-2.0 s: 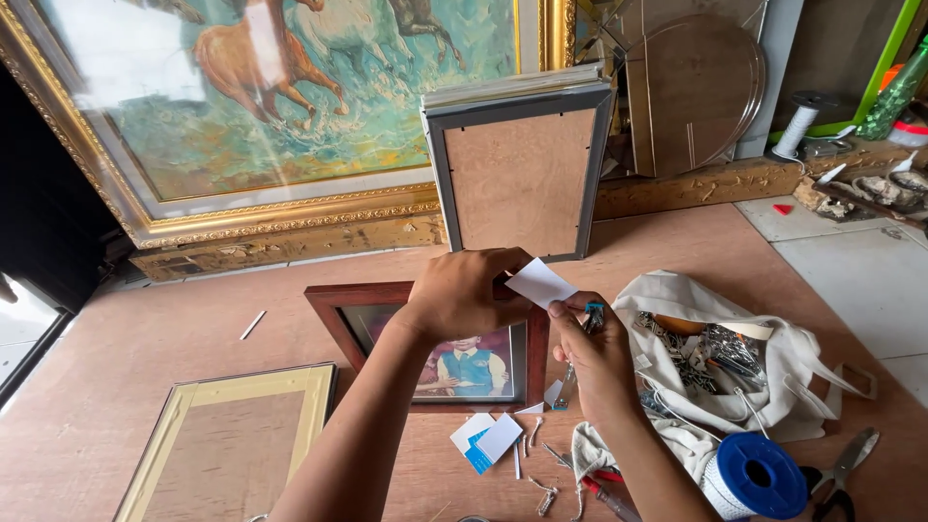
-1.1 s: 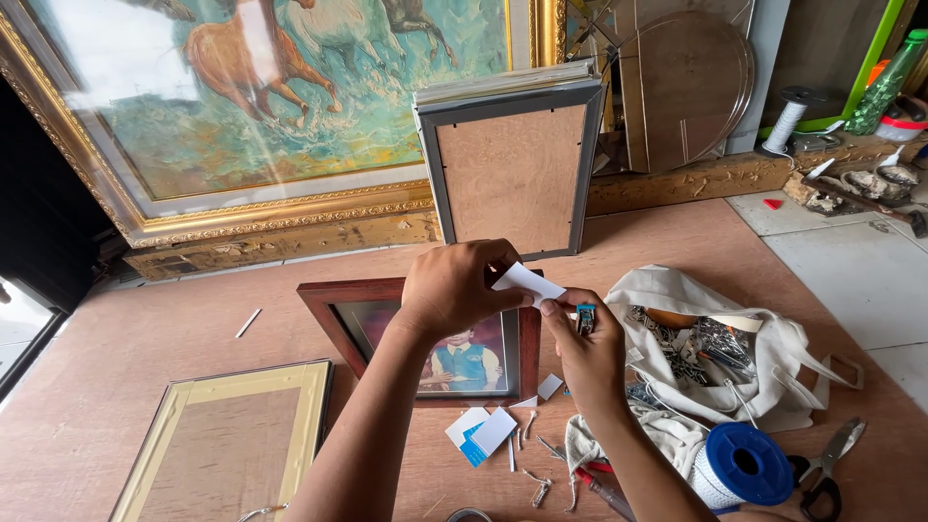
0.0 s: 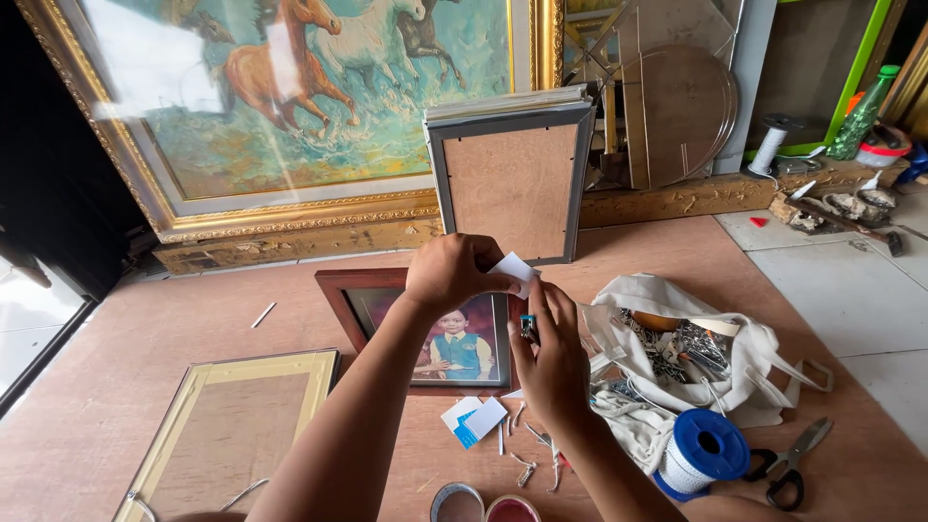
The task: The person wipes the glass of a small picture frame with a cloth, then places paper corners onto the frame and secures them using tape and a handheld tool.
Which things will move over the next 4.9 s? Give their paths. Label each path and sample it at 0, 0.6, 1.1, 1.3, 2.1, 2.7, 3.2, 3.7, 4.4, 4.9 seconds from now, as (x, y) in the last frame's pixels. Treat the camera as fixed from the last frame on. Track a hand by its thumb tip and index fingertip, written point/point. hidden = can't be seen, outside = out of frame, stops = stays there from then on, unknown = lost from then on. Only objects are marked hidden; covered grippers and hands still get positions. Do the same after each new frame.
small red-brown picture frame: (423, 332) (424, 343) (414, 370) (387, 402) (386, 470) (376, 475) (373, 476) (360, 426) (409, 378) (419, 369)
blue and metal stapler: (529, 329) (549, 313) (568, 391) (575, 438) (525, 497) (516, 502) (514, 501) (561, 454) (567, 326) (564, 321)
white paper card: (513, 271) (510, 280) (516, 328) (514, 385) hidden hidden hidden (483, 456) (512, 351) (514, 337)
left hand: (515, 288)/(498, 270) (516, 301)/(495, 282) (516, 345)/(517, 323) (515, 399)/(515, 376) outside/(491, 520) outside outside (485, 470)/(480, 444) (513, 355)/(504, 346) (515, 336)/(500, 325)
right hand: (513, 324)/(535, 277) (520, 306)/(531, 283) (518, 349)/(533, 350) (539, 378)/(540, 369) outside/(512, 466) outside/(506, 475) outside/(509, 495) (523, 458)/(516, 424) (521, 338)/(526, 330) (525, 334)/(533, 329)

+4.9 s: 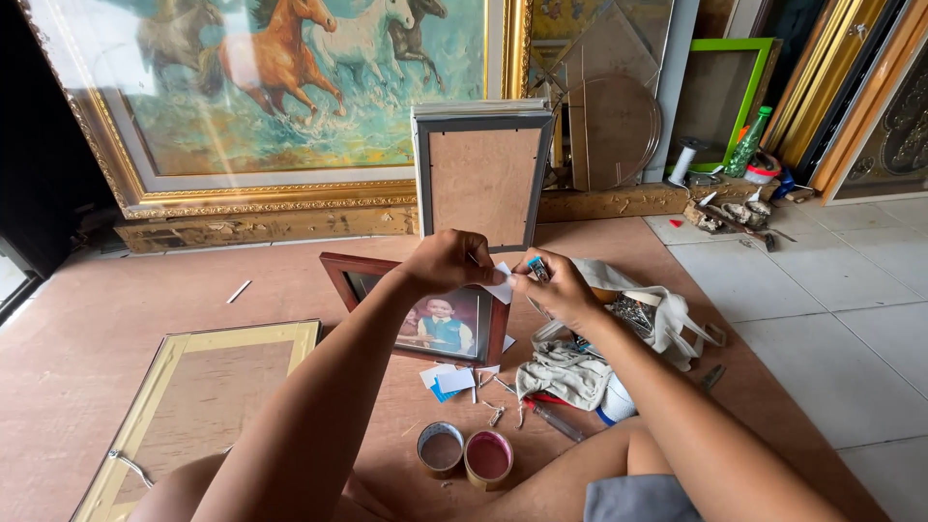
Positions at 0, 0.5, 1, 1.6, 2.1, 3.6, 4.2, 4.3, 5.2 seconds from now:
small red-brown picture frame: (423, 309) (423, 308) (420, 310) (420, 310) (399, 325) (391, 361) (391, 347) (405, 333) (466, 250)
blue and metal stapler: (538, 271) (538, 275) (530, 272) (520, 284) (537, 291) (512, 388) (521, 361) (523, 342) (586, 283)
white paper card: (500, 284) (497, 283) (492, 284) (496, 288) (497, 326) (493, 388) (490, 361) (491, 339) (568, 275)
left hand: (502, 281)/(489, 274) (502, 276)/(496, 270) (496, 276)/(490, 270) (494, 277)/(494, 273) (488, 326)/(487, 312) (478, 393)/(477, 377) (471, 366)/(466, 345) (441, 347)/(414, 321) (470, 232)/(436, 226)
right hand: (509, 282)/(514, 279) (509, 271)/(514, 275) (508, 272)/(511, 266) (500, 281)/(499, 268) (531, 302)/(521, 278) (485, 397)/(475, 368) (487, 369)/(489, 351) (495, 345)/(498, 328) (576, 274)/(575, 274)

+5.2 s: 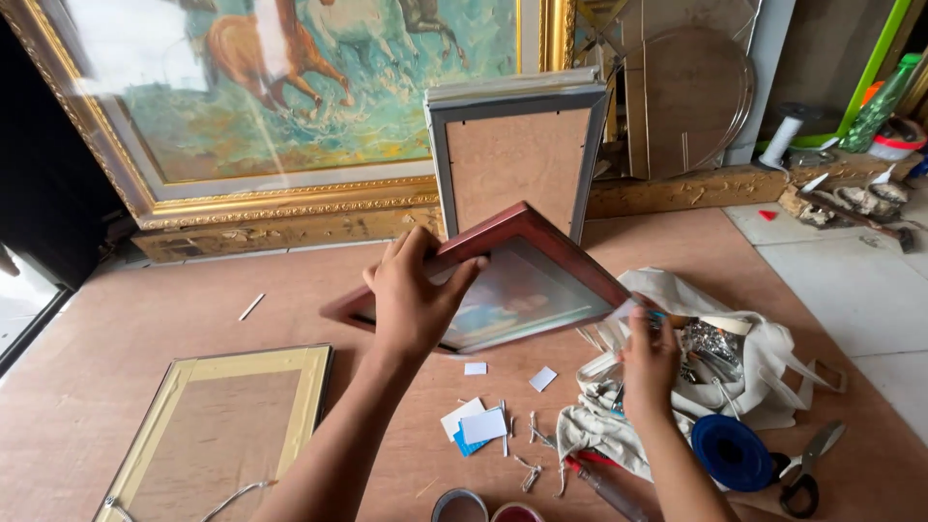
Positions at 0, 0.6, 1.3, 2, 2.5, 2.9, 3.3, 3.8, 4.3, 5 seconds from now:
small red-brown picture frame: (486, 286) (408, 324) (406, 326) (409, 341) (415, 332) stops
blue and metal stapler: (652, 323) (516, 371) (509, 398) (534, 407) (595, 331) (580, 324) (566, 327) (567, 326) (539, 343) (532, 335)
white paper card: (626, 310) (488, 364) (494, 373) (507, 387) (509, 379) stops
white paper card: (483, 426) (483, 426) (490, 410) (516, 409) (574, 323) (537, 296) (519, 306) (520, 301) (519, 287) (515, 287)
left hand: (486, 270)/(439, 263) (463, 308)/(437, 290) (459, 301)/(433, 281) (456, 314)/(435, 295) (515, 292)/(491, 300) (498, 317)/(509, 289) (509, 323)/(511, 295) (507, 309)/(507, 296) (509, 293)/(503, 281) (510, 293)/(508, 282)
right hand: (638, 312)/(637, 309) (503, 387)/(512, 381) (501, 412)/(505, 396) (532, 429)/(537, 425) (574, 346)/(582, 328) (545, 311)/(558, 292) (529, 315)/(542, 306) (526, 312)/(544, 307) (526, 332)/(539, 296) (517, 333)/(532, 288)

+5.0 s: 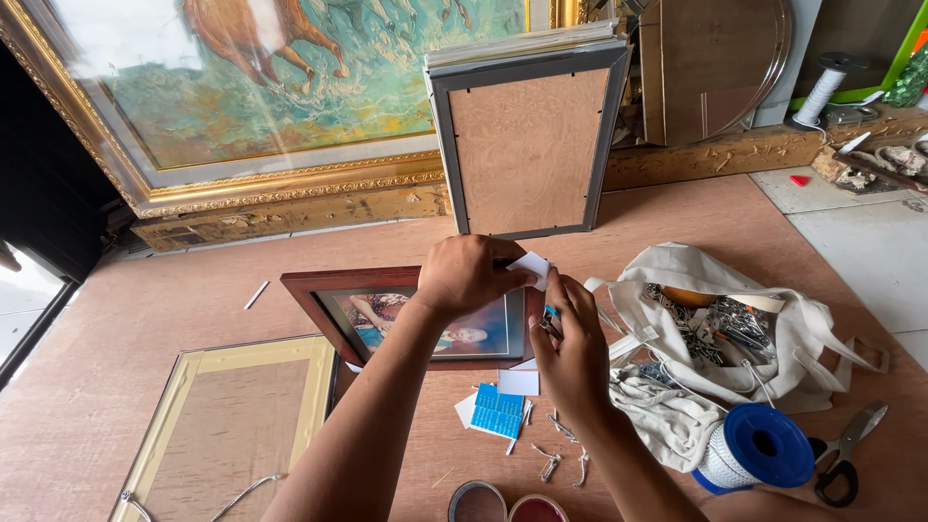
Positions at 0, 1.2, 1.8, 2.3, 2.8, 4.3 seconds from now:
small red-brown picture frame: (418, 319) (403, 357) (411, 432) (416, 450) (419, 446) (409, 356)
blue and metal stapler: (551, 322) (581, 382) (599, 424) (578, 466) (579, 475) (589, 292)
white paper card: (526, 364) (521, 387) (535, 402) (538, 401) (539, 397) (517, 401)
white paper card: (531, 270) (534, 319) hidden hidden hidden (540, 326)
left hand: (526, 277)/(524, 264) (534, 331)/(536, 313) (544, 469)/(540, 452) (541, 495)/(553, 482) (539, 501)/(547, 485) (531, 333)/(520, 314)
right hand: (535, 320)/(550, 271) (544, 345)/(555, 337) (601, 433)/(582, 395) (563, 501)/(544, 433) outside/(549, 446) (556, 299)/(552, 292)

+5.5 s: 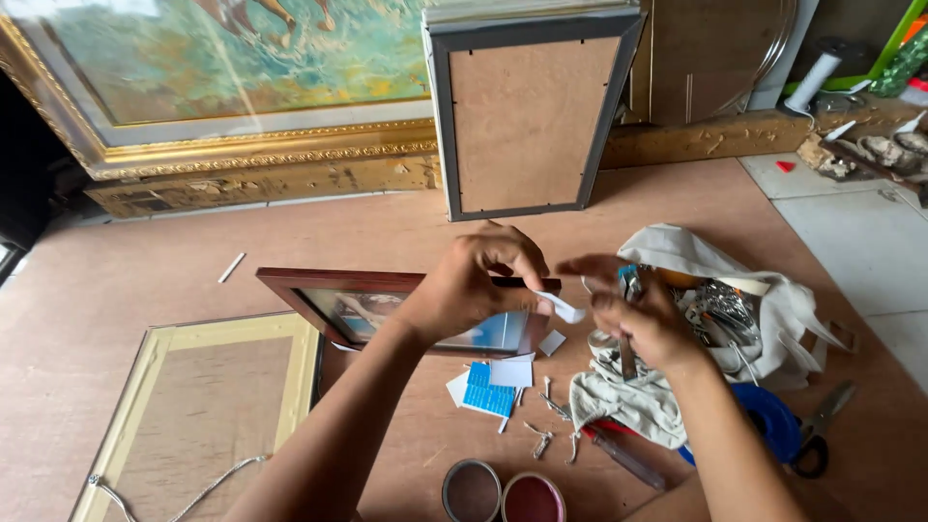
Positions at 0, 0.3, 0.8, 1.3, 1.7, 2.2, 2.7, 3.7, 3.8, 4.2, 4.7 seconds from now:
small red-brown picture frame: (413, 312) (418, 331) (425, 338) (425, 337) (424, 330) (428, 328) (424, 326) (418, 341) (415, 348) (401, 393) (408, 427)
blue and metal stapler: (628, 312) (640, 329) (620, 322) (600, 327) (647, 319) (613, 329) (601, 336) (610, 366) (615, 368) (600, 381) (579, 443)
white paper card: (522, 357) (535, 376) (549, 382) (547, 378) (546, 375) (548, 376) (547, 374) (546, 383) hidden hidden hidden
white paper card: (561, 306) (564, 310) (544, 302) (543, 304) (540, 305) (548, 293) (548, 293) (549, 313) (550, 326) hidden hidden
left hand: (558, 318)/(544, 300) (552, 316)/(539, 297) (559, 321)/(566, 302) (554, 317)/(559, 306) (549, 316)/(537, 301) (551, 310)/(542, 289) (554, 311)/(534, 292) (560, 328)/(564, 313) (557, 339)/(561, 323) (548, 411)/(542, 392) (540, 458)/(548, 451)
right hand: (590, 309)/(568, 278) (595, 320)/(588, 313) (574, 315)/(580, 307) (570, 317)/(576, 327) (591, 307)/(602, 293) (570, 309)/(581, 307) (562, 310)/(569, 298) (560, 326)/(564, 320) (571, 338)/(571, 309) (590, 386)/(568, 347) (567, 471)/(537, 412)

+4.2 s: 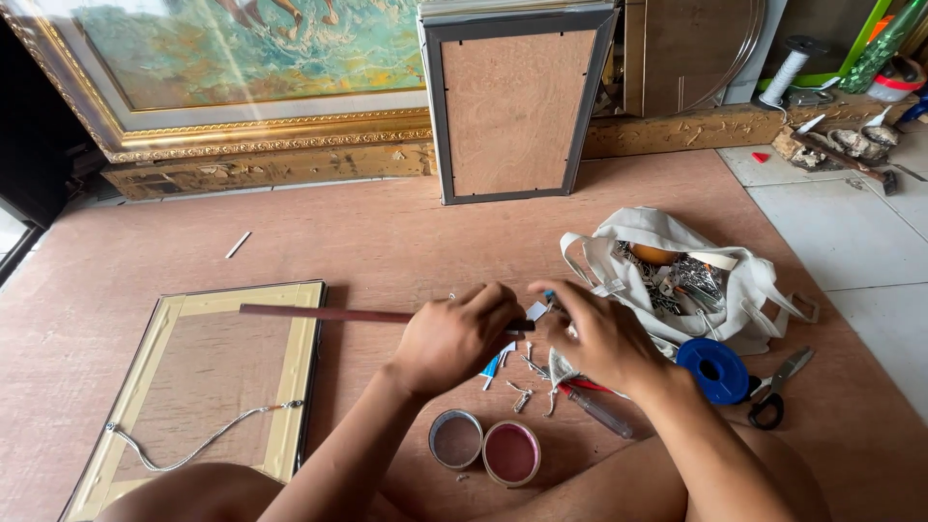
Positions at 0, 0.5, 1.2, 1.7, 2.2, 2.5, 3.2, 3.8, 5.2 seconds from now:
small red-brown picture frame: (384, 318) (390, 343) (389, 342) (387, 340) (384, 286) (382, 273) (399, 267) stops
blue and metal stapler: (558, 312) (539, 364) (540, 366) (547, 348) (572, 264) (559, 249) (555, 281) (550, 238) (535, 243)
white paper card: hidden hidden hidden hidden (509, 280) (512, 269) (515, 248) (520, 241) (518, 232)
left hand: (512, 335)/(507, 319) (502, 371)/(510, 365) (503, 374)/(510, 365) (500, 372)/(504, 361) (510, 287)/(504, 275) (507, 274)/(500, 268) (512, 252)/(500, 243) (516, 241)/(509, 229) (515, 237)/(517, 227)
right hand: (549, 315)/(532, 285) (528, 388)/(504, 339) (523, 401)/(511, 346) (536, 384)/(520, 327) (542, 266)/(535, 260) (527, 255)/(523, 248) (524, 247)/(521, 249) (528, 228)/(532, 244) (505, 235)/(512, 223)

